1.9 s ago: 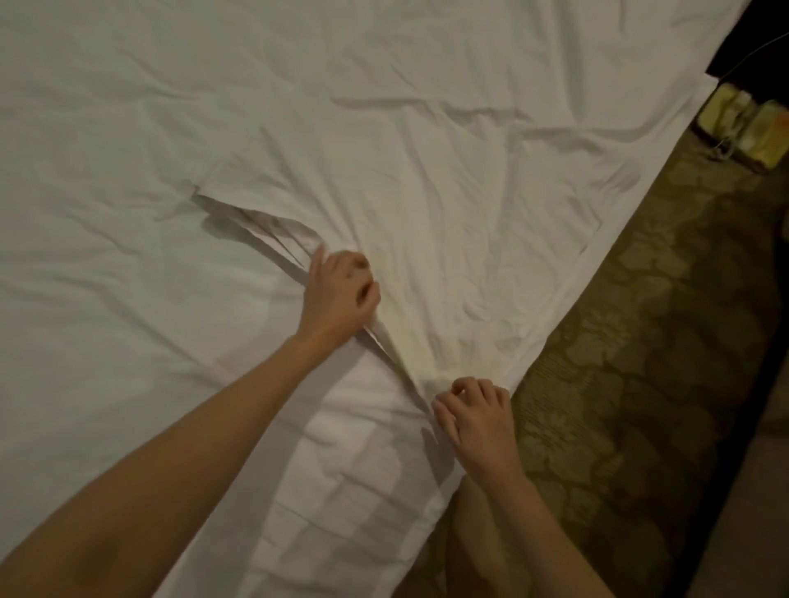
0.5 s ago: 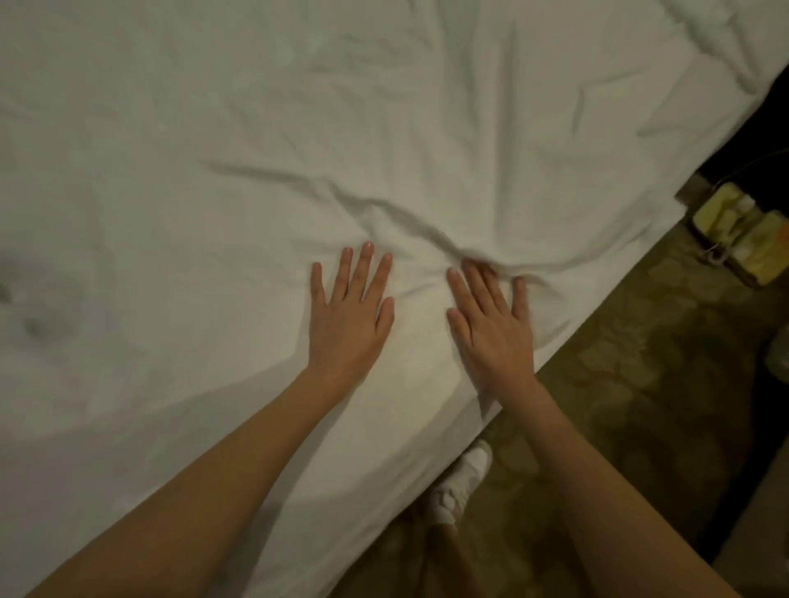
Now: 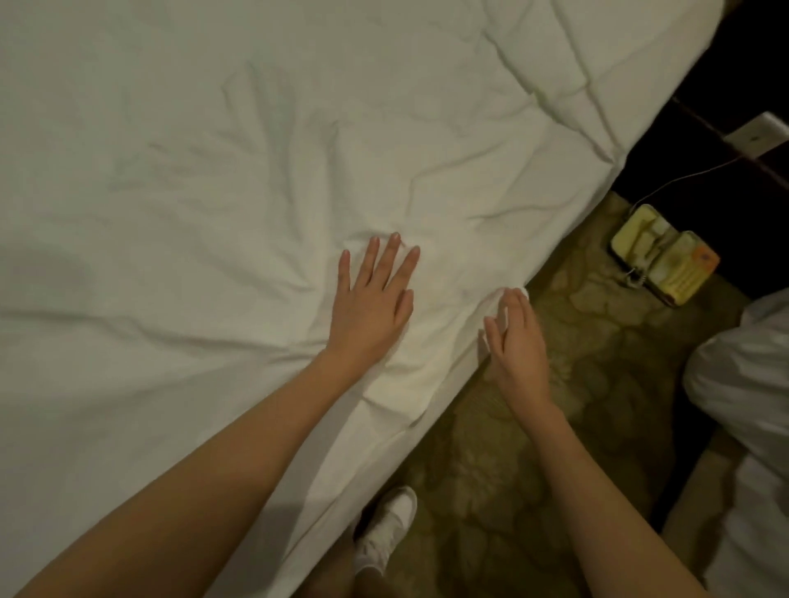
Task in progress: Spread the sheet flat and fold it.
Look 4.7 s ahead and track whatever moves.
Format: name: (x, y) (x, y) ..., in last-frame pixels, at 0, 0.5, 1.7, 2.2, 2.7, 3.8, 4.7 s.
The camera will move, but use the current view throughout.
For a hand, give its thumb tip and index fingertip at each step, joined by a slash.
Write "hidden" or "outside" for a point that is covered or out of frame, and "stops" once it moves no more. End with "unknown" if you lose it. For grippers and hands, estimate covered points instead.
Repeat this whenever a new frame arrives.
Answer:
white folded sheet: (290, 358) (289, 330) (339, 324) (317, 309) (274, 274) (320, 248) (311, 313)
left hand: (405, 289)/(406, 251) (452, 247)/(455, 224) (431, 178)/(404, 195) (393, 129)/(386, 144) (317, 87)/(296, 64) (300, 53)/(278, 65) (340, 132)/(311, 116)
right hand: (488, 314)/(507, 287) (499, 274)/(517, 262) (525, 297)/(523, 295) (505, 263)/(511, 255) (345, 124)/(356, 121) (352, 145)/(376, 169) (478, 243)/(493, 267)

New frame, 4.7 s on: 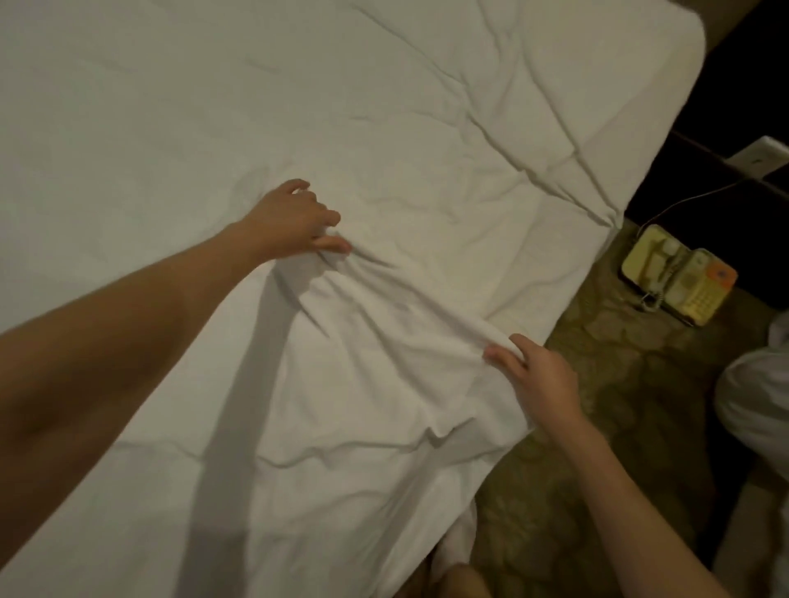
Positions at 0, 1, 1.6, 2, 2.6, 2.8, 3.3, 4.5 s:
white folded sheet: (333, 425) outside outside outside outside outside outside outside
left hand: (346, 244)/(318, 229) (12, 570)/(42, 537) outside outside outside outside (159, 515)/(177, 475) (186, 462)/(191, 422)
right hand: (486, 342)/(504, 362) outside outside outside outside outside outside (341, 595)/(356, 587)

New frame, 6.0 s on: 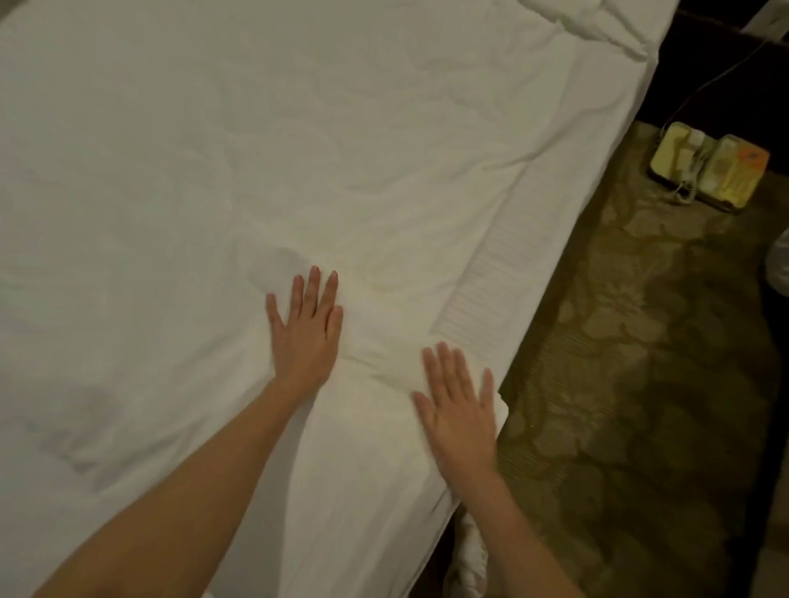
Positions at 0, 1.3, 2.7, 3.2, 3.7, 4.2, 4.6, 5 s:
white folded sheet: (296, 450) (249, 385) (179, 366) (227, 422) (252, 410) (257, 405) (261, 403) (257, 409)
left hand: (333, 305)/(324, 271) (101, 340)/(73, 351) outside (192, 483)/(163, 423) (263, 516)/(271, 486) (303, 485)/(297, 460) (307, 490)/(306, 460) (311, 498)/(307, 461)
right hand: (421, 387)/(431, 354) (204, 233)/(193, 203) (126, 204)/(94, 174) (326, 307)/(315, 292) (374, 353)/(387, 345) (342, 369)/(335, 369) (354, 338)/(339, 313) unknown

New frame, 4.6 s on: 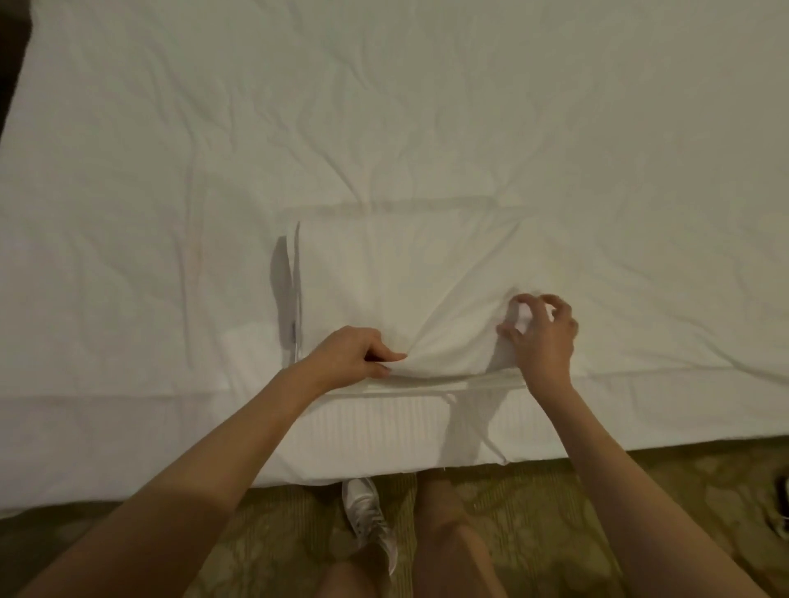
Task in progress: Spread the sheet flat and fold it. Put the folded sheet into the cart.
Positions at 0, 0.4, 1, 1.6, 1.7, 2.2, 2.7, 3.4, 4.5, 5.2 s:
white folded sheet: (417, 296) (419, 298) (420, 301) (423, 299) (419, 299) (416, 300) (415, 301) (406, 328) outside outside
left hand: (391, 368)/(404, 353) (389, 375)/(408, 355) (397, 275)/(405, 241) (376, 285)/(363, 251) (392, 303)/(375, 266) (352, 296)/(332, 263) (352, 300)/(323, 263) (311, 329)/(300, 277) outside outside

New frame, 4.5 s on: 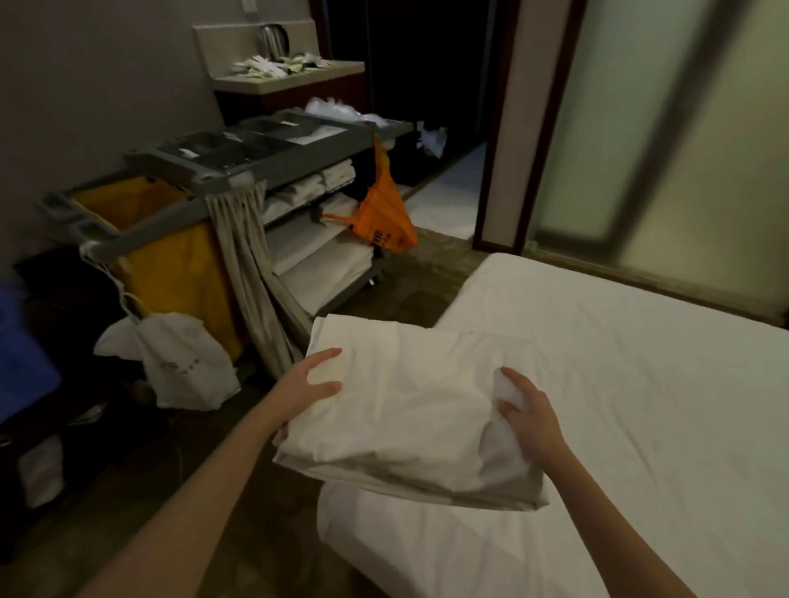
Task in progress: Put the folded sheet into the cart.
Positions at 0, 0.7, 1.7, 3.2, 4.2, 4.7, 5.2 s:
white folded sheet: (413, 407) (323, 286) (348, 232) (320, 254) (307, 244) (305, 242) (298, 230)
left hand: (342, 376)/(340, 345) (276, 263)/(279, 245) (307, 232)/(307, 220) (289, 262)/(277, 251) (285, 254)/(268, 254) (294, 256)/(278, 249) (283, 240)/(269, 233)
right hand: (500, 405)/(500, 372) (379, 287)/(379, 265) (380, 222)/(377, 213) (345, 242)/(344, 229) (329, 235)/(329, 224) (331, 237)/(330, 224) (320, 220)/(320, 208)

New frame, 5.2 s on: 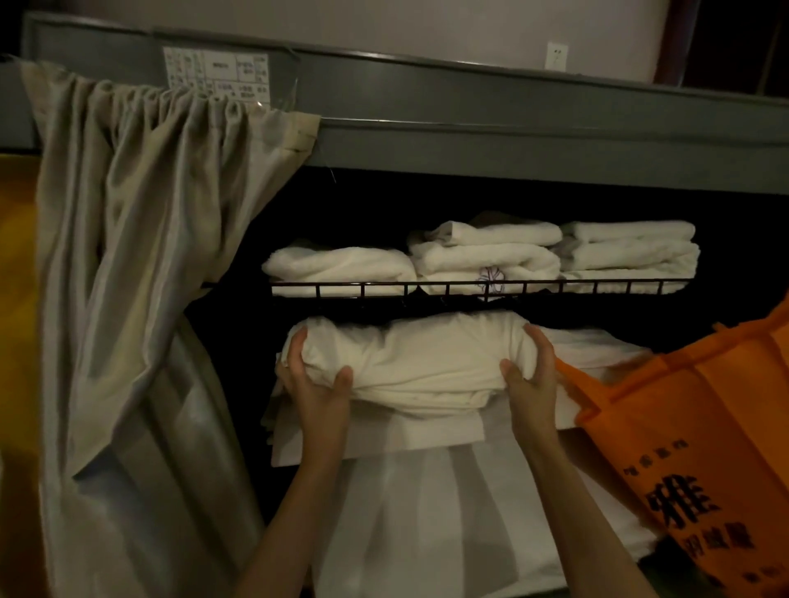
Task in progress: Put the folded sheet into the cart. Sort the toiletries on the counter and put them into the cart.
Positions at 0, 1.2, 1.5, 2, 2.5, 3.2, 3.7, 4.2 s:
white folded sheet: (417, 360) (407, 381) (407, 381) (407, 381) (407, 381) (407, 381) hidden hidden
left hand: (350, 366)/(309, 325) (346, 415)/(346, 394) (404, 455)/(401, 406) (612, 339)/(620, 327) outside outside outside outside
right hand: (505, 362)/(523, 327) (470, 409)/(477, 375) (486, 411)/(496, 378) (742, 368)/(736, 370) outside outside outside outside

